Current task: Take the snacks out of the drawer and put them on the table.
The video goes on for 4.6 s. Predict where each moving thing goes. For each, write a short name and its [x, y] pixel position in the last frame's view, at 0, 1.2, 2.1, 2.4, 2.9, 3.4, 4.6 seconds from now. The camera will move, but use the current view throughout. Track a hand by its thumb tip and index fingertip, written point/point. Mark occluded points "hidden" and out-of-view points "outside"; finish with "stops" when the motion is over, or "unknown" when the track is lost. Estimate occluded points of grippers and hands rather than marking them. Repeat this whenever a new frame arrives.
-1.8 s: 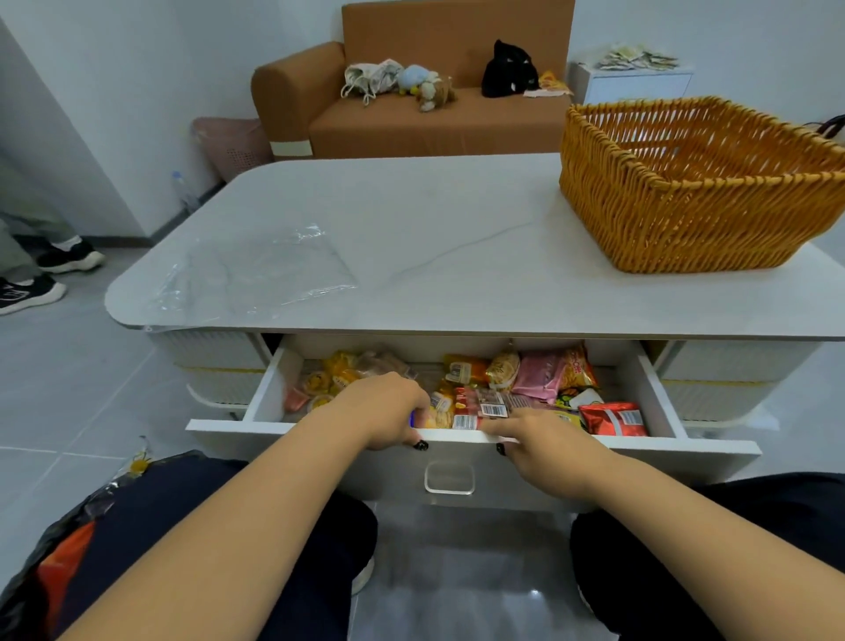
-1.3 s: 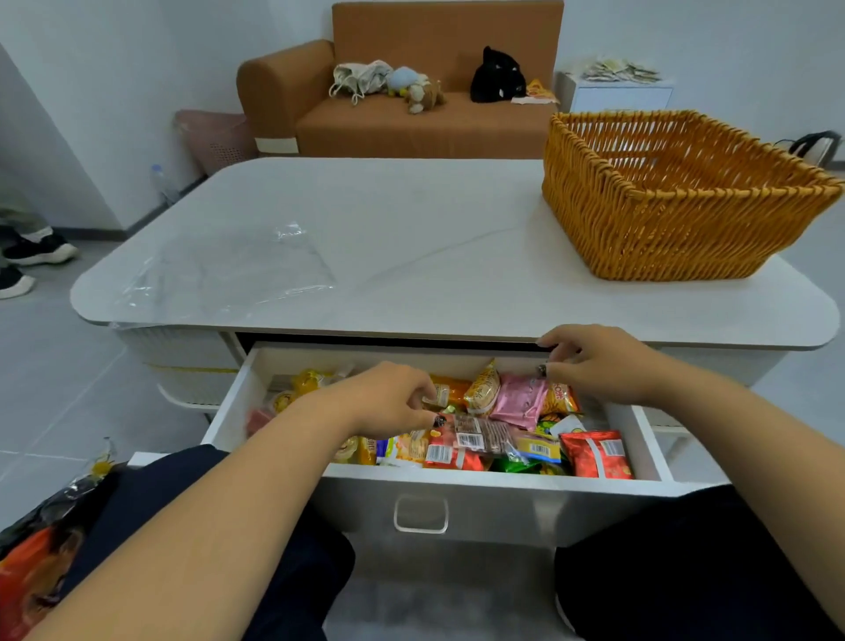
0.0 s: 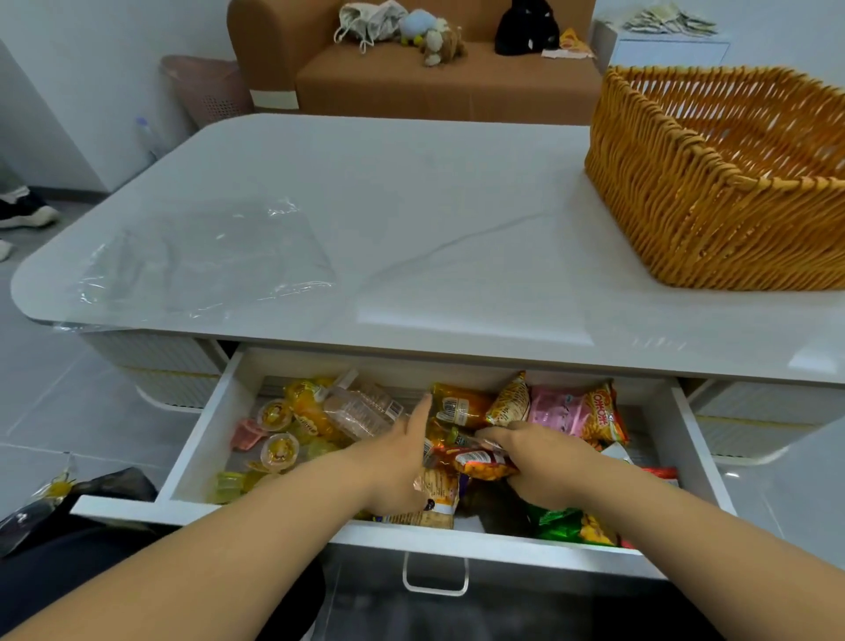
small red-orange snack packet: [478, 461] [599, 275] [523, 216] stops
flat yellow and blue packet: hidden [552, 304] [525, 278] [525, 278] [510, 273] stops
clear packet of brown sticks: hidden [615, 315] [580, 279] [580, 279] hidden hidden hidden
narrow clear-wrapped snack bar: hidden [523, 464] [492, 299] [560, 296] [537, 262] [535, 250] [535, 250]
orange snack bag with purple edges: [433, 496] [473, 496] [446, 330] [448, 299] [469, 260] [457, 252] [457, 252]
yellow snack pouch: hidden hidden [469, 286] [460, 268] [435, 216] stops
green snack bag with white seam: [554, 523] [554, 523] [554, 523] [554, 523] [554, 523] [554, 523] [535, 483]
green printed snack bag: [591, 530] [591, 530] [591, 530] [591, 530] [591, 530] [591, 530] [585, 513]
left hand: [427, 496]/[433, 389] [458, 505]/[502, 431] [445, 359]/[455, 266] [402, 338]/[426, 270] [485, 281]/[451, 210] [496, 306]/[446, 215] [349, 445]/[350, 360]
right hand: [512, 470]/[469, 423] [603, 308]/[605, 313] [527, 322]/[525, 317] [574, 320]/[580, 311] [518, 305]/[530, 255] [527, 289]/[566, 237] [560, 509]/[536, 457]

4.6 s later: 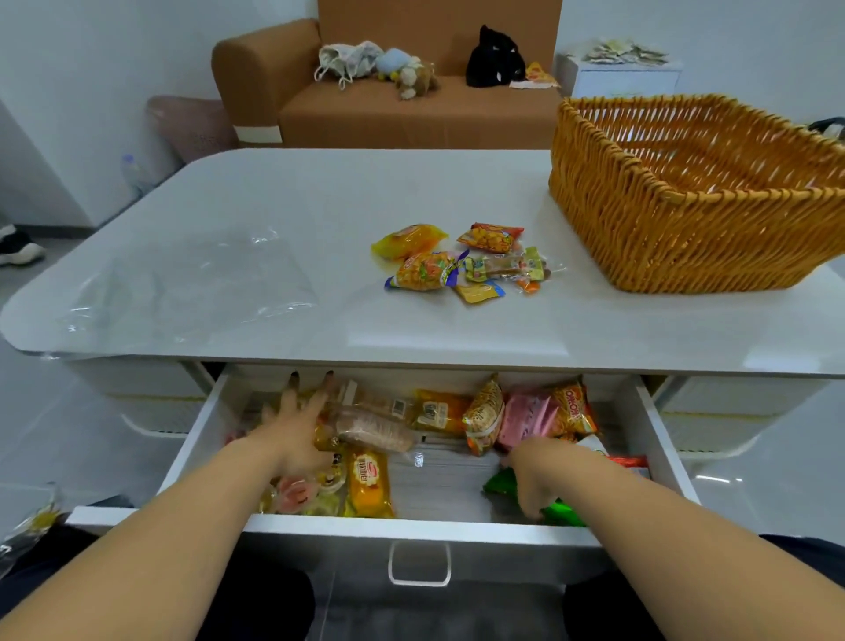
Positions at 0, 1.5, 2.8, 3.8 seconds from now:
green snack bag with white seam: [515, 486] [529, 320] [493, 259] [493, 259]
green printed snack bag: [561, 511] [568, 275] [538, 237] [538, 237]
yellow-orange snack pouch: hidden [354, 464] [365, 464] [475, 213]
left hand: [333, 459]/[332, 376] [339, 510]/[354, 440] [324, 504]/[351, 428] [435, 229]/[454, 187]
right hand: [537, 509]/[514, 462] [546, 299]/[597, 271] [471, 340]/[475, 307] [516, 324]/[534, 284]

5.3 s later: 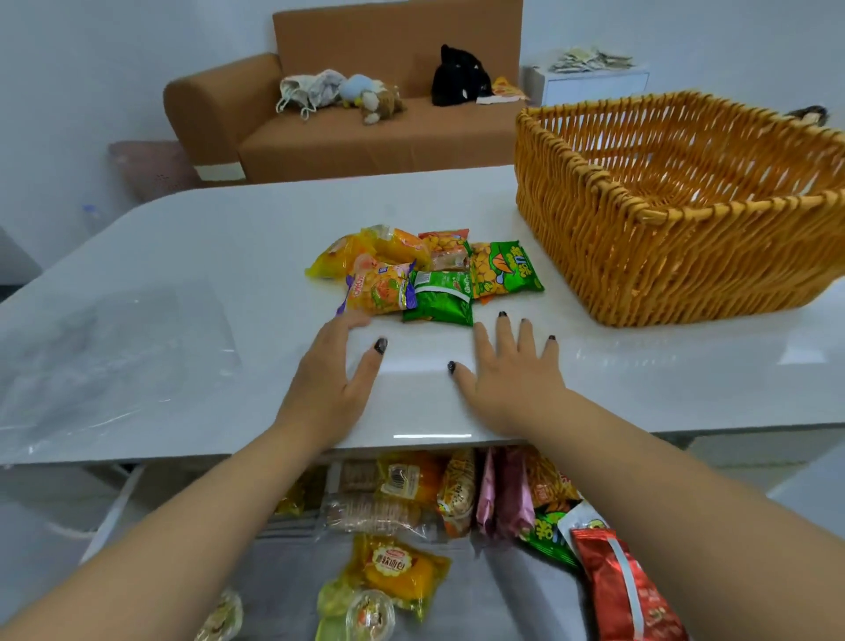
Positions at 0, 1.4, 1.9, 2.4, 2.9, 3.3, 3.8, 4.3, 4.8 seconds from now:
yellow snack pouch with oval label: [397, 570] [397, 570] [397, 571] [479, 470] [492, 342] [494, 322] [496, 324] [507, 306] [503, 283]
pair of pale yellow-green jelly cups: [357, 613] [360, 634] [358, 631] [370, 635] [384, 640] [435, 547] [332, 361] [345, 298] [351, 291]
left hand: [379, 344]/[369, 315] [374, 632]/[345, 537] [357, 632]/[349, 567] [401, 636]/[393, 579] [416, 615]/[405, 609] [434, 512]/[443, 513] [339, 323]/[330, 336] [363, 303]/[325, 274] [380, 298]/[315, 242]
right hand: [454, 363]/[478, 320] [448, 630]/[443, 588] [405, 612]/[397, 546] [513, 518]/[482, 457] [524, 388]/[510, 334] [482, 372]/[528, 304] [449, 380]/[462, 354] [443, 350]/[448, 333] [414, 326]/[431, 310]

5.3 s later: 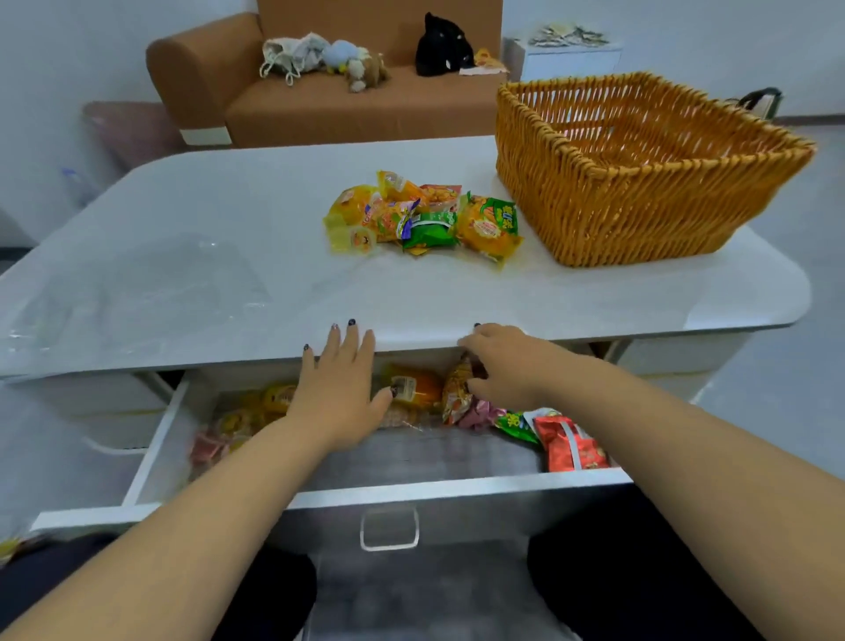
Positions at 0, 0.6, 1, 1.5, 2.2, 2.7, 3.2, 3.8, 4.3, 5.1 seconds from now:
green and yellow snack bag: [515, 424] [515, 424] [519, 437] [525, 427] [487, 413] [400, 391] [426, 421] [353, 349] [369, 189] [451, 197]
white sachet with black label: [541, 416] [541, 416] hidden hidden [534, 459] [484, 387] [465, 369] [419, 360] [388, 227] [432, 217]
red snack bag with white seam: [570, 444] [570, 444] [576, 478] [578, 476] [565, 489] [505, 422] [449, 394] [392, 334] [387, 202] hidden
left hand: [390, 381]/[371, 324] [418, 471]/[400, 402] [411, 469]/[399, 406] [414, 468]/[405, 407] [417, 410]/[424, 405] [409, 385]/[430, 385] [451, 395]/[458, 388] [406, 367]/[401, 357] [377, 229]/[358, 191] [394, 258]/[404, 205]
right hand: [467, 377]/[462, 345] [562, 459]/[558, 431] [515, 468]/[556, 406] [554, 436]/[552, 417] [544, 402]/[546, 409] [504, 351]/[493, 351] [494, 353]/[492, 345] [457, 337]/[461, 331] [460, 300]/[476, 269] [462, 299]/[477, 267]

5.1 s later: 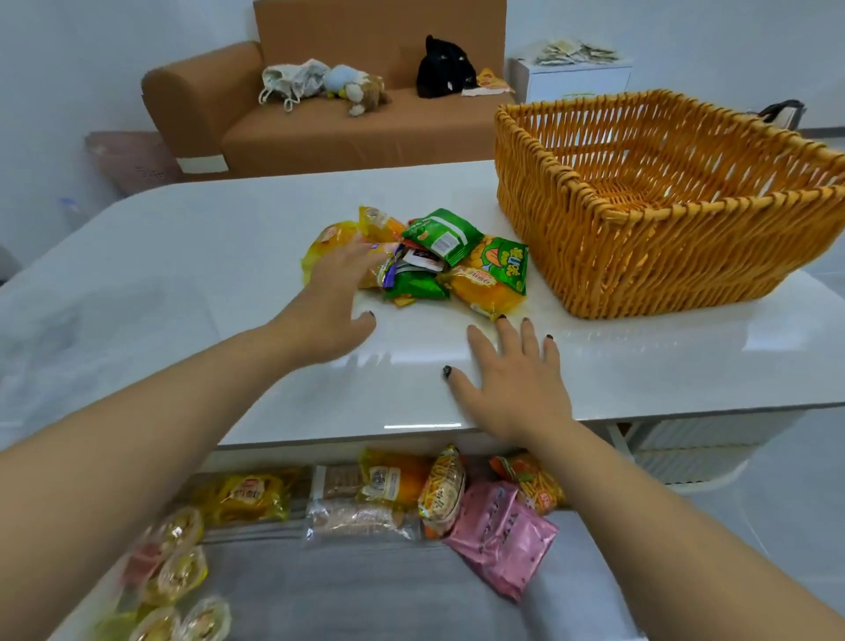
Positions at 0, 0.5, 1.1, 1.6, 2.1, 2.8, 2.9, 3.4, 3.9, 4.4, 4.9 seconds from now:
yellow jelly cup: [157, 626] [157, 626] [154, 628] [228, 528] [393, 303] [401, 303] [400, 302] [395, 300] [386, 297] stops
pale green jelly cup: [206, 621] [206, 621] [222, 589] [237, 557] [319, 442] [403, 325] [402, 325] [398, 335] [404, 322] [398, 326] [398, 326]
pink jelly cup: [143, 562] [143, 562] [140, 575] [138, 587] [168, 539] [230, 441] [241, 422] [279, 350] [304, 305] stops
yellow jelly cup: [178, 529] [178, 529] hidden hidden hidden [241, 383] [288, 306] [317, 302] [338, 299] stops
orange-yellow jelly cup: [181, 572] [181, 572] [181, 572] [181, 572] [181, 572] [181, 572] [181, 572] [181, 572] [181, 572] [187, 593] [243, 575]
orange-yellow jelly cup: hidden hidden hidden outside outside outside outside outside outside outside [238, 623]
left hand: [369, 314]/[382, 252] [121, 517]/[151, 492] [130, 579]/[205, 510] [139, 579]/[186, 525] [147, 614]/[216, 523] [265, 416]/[258, 376] [308, 333]/[306, 304] [353, 314]/[341, 263] [296, 421]/[308, 358] outside/[158, 568] outside/[141, 598]
right hand: [451, 364]/[471, 321] [273, 515]/[262, 500] [200, 635]/outside [217, 580]/[183, 547] [375, 320]/[391, 287] [372, 323]/[415, 302] [375, 322]/[416, 303] [395, 305]/[411, 317] [389, 300]/[411, 300] [169, 636]/[152, 586] [225, 632]/[224, 616]

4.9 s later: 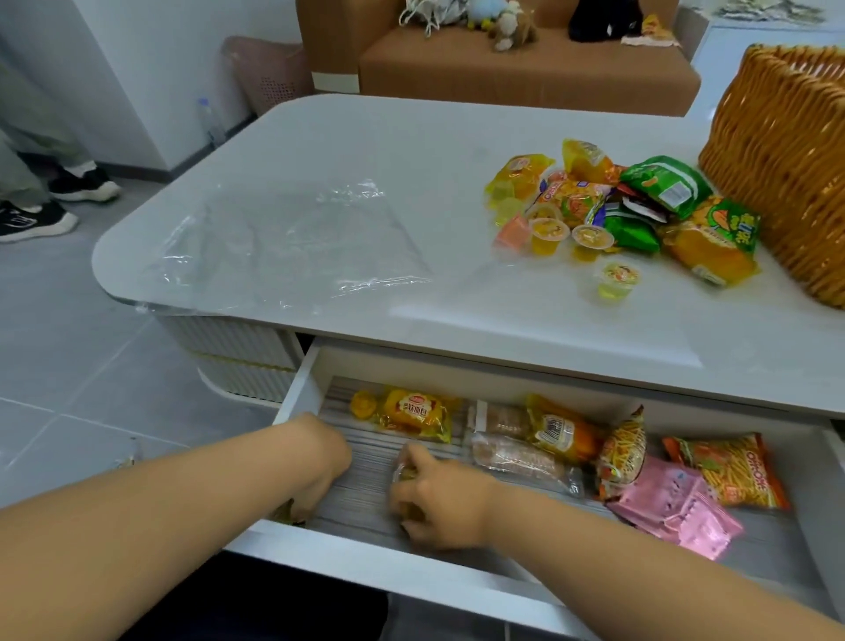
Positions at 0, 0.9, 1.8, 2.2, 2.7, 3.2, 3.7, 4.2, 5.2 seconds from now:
orange-yellow jelly cup: [423, 474] [516, 473] [695, 254] [701, 256] [709, 258] stops
orange-yellow jelly cup: [431, 515] [510, 502] [680, 280] [664, 260] stops
green jelly cup: [285, 510] hidden hidden hidden [597, 278] stops
orange-yellow jelly cup: [364, 404] hidden [585, 272] [590, 233] stops
orange pouch with white label: [564, 431] [564, 431] [564, 431] [564, 431] [564, 431] [564, 431] [606, 431] [704, 427] outside
orange and cream snack bag: [622, 453] [622, 453] [622, 453] [622, 453] [622, 453] [670, 480] [677, 429] [716, 410] [836, 351]
clear packets of brown biscuits: [515, 444] [515, 444] [515, 444] [515, 444] [515, 444] [515, 444] [515, 444] [590, 463] [692, 172]
left hand: [306, 506]/[323, 469] [365, 441]/[393, 417] [610, 300]/[610, 274] [634, 265]/[609, 225] [634, 273]/[598, 202] [626, 459]/[621, 347] [543, 483]/[535, 388] [577, 495]/[560, 417] [688, 190]/[669, 144]
right hand: [407, 520]/[400, 506] [515, 514]/[499, 490] [658, 296]/[708, 237] [663, 275]/[671, 274] [679, 283]/[675, 260] [677, 507]/[650, 434] [620, 472]/[618, 411] [715, 466]/[719, 442] [831, 274]/outside

